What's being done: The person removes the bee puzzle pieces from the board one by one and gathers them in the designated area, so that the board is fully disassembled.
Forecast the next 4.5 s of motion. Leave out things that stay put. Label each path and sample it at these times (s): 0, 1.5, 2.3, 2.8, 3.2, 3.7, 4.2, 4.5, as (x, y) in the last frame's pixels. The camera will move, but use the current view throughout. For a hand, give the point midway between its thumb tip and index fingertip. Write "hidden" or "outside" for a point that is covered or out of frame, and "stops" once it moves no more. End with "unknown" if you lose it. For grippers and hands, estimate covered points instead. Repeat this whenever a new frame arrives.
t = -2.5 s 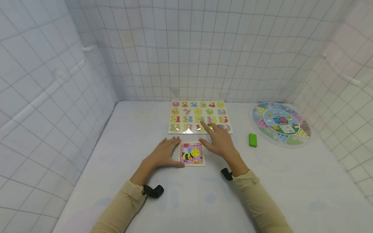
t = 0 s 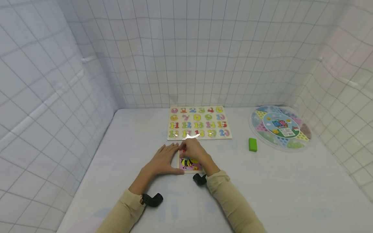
right hand: (174, 154) (176, 153) (178, 153) (177, 153) (177, 153) (178, 152) (181, 152) (184, 151)

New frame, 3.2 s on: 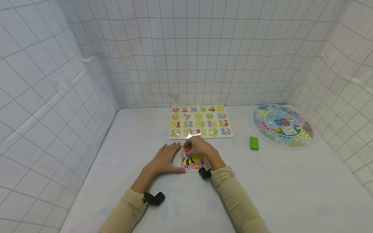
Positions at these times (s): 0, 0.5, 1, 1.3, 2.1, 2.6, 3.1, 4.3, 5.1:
pink jigsaw piece with red flower: (186, 150) (187, 149) (189, 149) (192, 149) (208, 148) (214, 148) (216, 148) (216, 148) hidden
right hand: (179, 152) (179, 152) (182, 151) (185, 151) (203, 148) (209, 148) (210, 149) (211, 149) (203, 148)

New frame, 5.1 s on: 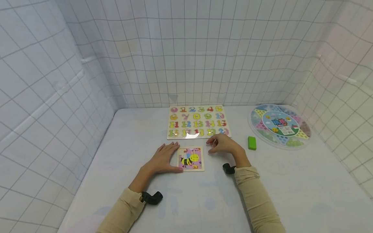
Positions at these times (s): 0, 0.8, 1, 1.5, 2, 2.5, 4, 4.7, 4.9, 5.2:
right hand: (201, 148) (183, 150) (181, 150) (181, 153) (181, 152) (181, 152) stops

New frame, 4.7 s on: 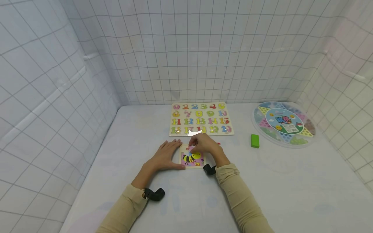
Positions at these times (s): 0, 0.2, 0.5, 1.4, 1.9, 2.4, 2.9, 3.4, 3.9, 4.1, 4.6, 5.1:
pink jigsaw piece with blue wing tip: (191, 148) (191, 148) (191, 148) (191, 148) (191, 148) (193, 147) (215, 144) (226, 144) (226, 144) (225, 144) (225, 144) hidden
right hand: (184, 150) (185, 149) (186, 150) (186, 149) (186, 148) (189, 148) (210, 144) (220, 144) (221, 145) (220, 145) (220, 144) (210, 143)

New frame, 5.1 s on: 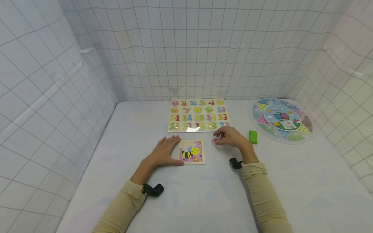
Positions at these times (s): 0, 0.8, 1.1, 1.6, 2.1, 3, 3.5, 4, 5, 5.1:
right hand: (208, 140) (194, 142) (192, 144) (191, 145) (191, 146) (191, 146) (193, 145) stops

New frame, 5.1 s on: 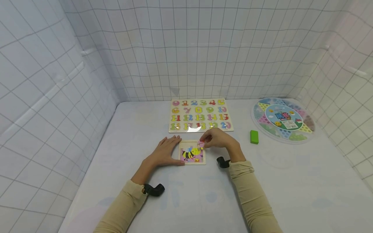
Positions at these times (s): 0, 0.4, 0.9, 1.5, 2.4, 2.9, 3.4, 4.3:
pink jigsaw piece with bee antennae: (200, 145) (203, 144) (208, 144) (230, 140) (233, 141) stops
right hand: (196, 144) (198, 144) (204, 144) (225, 140) (228, 140) (223, 139) (195, 146) (178, 153)

